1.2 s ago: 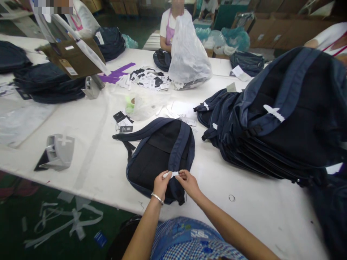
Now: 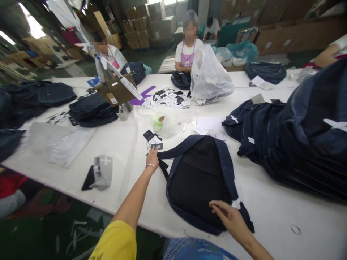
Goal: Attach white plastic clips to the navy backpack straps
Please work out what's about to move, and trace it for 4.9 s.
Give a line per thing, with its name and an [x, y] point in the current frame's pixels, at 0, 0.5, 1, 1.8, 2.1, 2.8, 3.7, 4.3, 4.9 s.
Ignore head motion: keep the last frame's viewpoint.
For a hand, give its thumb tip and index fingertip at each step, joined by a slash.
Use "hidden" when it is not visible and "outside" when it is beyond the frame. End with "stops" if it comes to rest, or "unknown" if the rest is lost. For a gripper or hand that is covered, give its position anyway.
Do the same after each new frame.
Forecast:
navy backpack: [201, 181] [188, 182] [187, 180] [192, 178] [193, 179] [199, 177] [201, 178] [201, 179] [200, 182]
left hand: [161, 157]/[160, 151] [175, 140]/[178, 140] [179, 170]/[177, 163] [164, 171]/[166, 169] [171, 169]/[174, 161] [184, 174]/[188, 170] [176, 178]/[174, 176] [178, 180]/[180, 180] [176, 183]/[178, 182]
right hand: [215, 206]/[210, 204] [176, 150]/[172, 145] [180, 135]/[176, 134] [187, 130]/[178, 132] [183, 129]/[175, 130] [180, 180]/[178, 181] [169, 184]/[171, 181] [168, 186]/[174, 176] [206, 214]/[212, 205]

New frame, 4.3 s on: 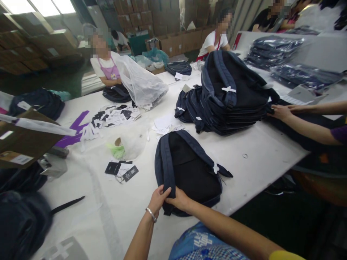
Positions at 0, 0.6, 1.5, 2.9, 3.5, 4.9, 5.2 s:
navy backpack: [187, 171] [189, 174] [199, 168] [196, 173] [206, 179] [200, 179] [201, 179]
white plastic clip: hidden hidden hidden hidden hidden [213, 186] [199, 180]
left hand: [172, 189]/[172, 187] [171, 193]/[173, 191] [173, 191]/[174, 189] [187, 196]/[186, 195] [195, 198]/[192, 198] [199, 200]/[196, 197] [201, 198]/[199, 194]
right hand: [166, 203]/[165, 188] [207, 195]/[206, 184] [174, 193]/[173, 190] [211, 171]/[207, 171] [212, 153]/[214, 153] [212, 179]/[203, 177] [203, 187]/[194, 184]

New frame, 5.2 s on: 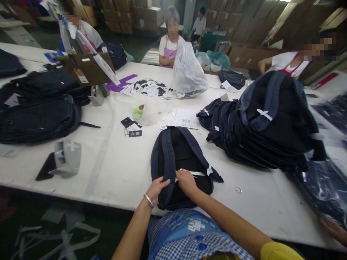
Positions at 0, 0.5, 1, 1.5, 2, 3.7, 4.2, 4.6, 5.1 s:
white plastic clip: [180, 171] [178, 182] [173, 183] [159, 175] [158, 177] hidden hidden hidden [166, 183]
left hand: [171, 181]/[172, 179] [168, 180]/[167, 178] [167, 181]/[162, 176] [166, 181]/[163, 179] [167, 183]/[166, 180] unknown
right hand: [179, 178]/[173, 171] [176, 185]/[174, 184] [173, 184]/[173, 187] [168, 181]/[169, 184] [170, 182]/[171, 181] unknown

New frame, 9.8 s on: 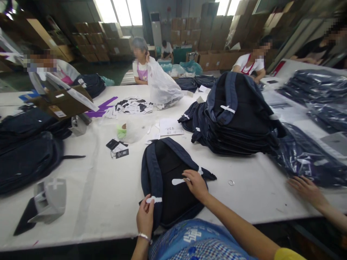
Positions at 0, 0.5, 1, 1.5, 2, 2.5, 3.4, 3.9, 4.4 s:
navy backpack: [173, 181] [177, 181] [179, 181] [175, 176] [171, 176] [179, 178] [185, 196] [173, 221] [170, 224]
white plastic clip: [200, 171] [198, 174] [194, 176] [190, 179] [190, 179] [190, 179] [182, 175] [188, 174] [185, 172]
left hand: [154, 200]/[151, 195] [166, 197]/[162, 184] [196, 167]/[194, 170] [186, 169]/[178, 163] [197, 177]/[196, 168] [199, 202]/[198, 184] [185, 199]/[185, 188] [200, 213]/[192, 197] [191, 202]/[188, 192]
right hand: [185, 180]/[183, 175] [201, 179]/[199, 167] [206, 183]/[199, 171] [203, 185]/[198, 178] [211, 183]/[211, 177] [220, 188]/[217, 186] [200, 208]/[205, 194] [190, 220]/[189, 216] [194, 216]/[200, 203]

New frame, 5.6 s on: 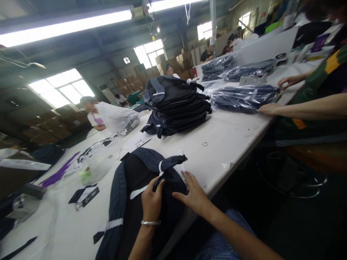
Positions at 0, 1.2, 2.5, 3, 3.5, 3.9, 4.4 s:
white plastic clip: [161, 167] [173, 167] [179, 163] stops
left hand: [163, 180]/[162, 177] [166, 195]/[164, 187] [176, 184]/[176, 181] [179, 187]/[178, 178] [181, 183]/[182, 176] [187, 195]/[189, 182] [181, 189]/[177, 180]
right hand: [175, 191]/[181, 172] [178, 180]/[178, 178] [183, 184]/[186, 172] [185, 181]/[186, 176] [188, 176]/[188, 180] [190, 173]/[191, 180] [186, 191]/[187, 175]

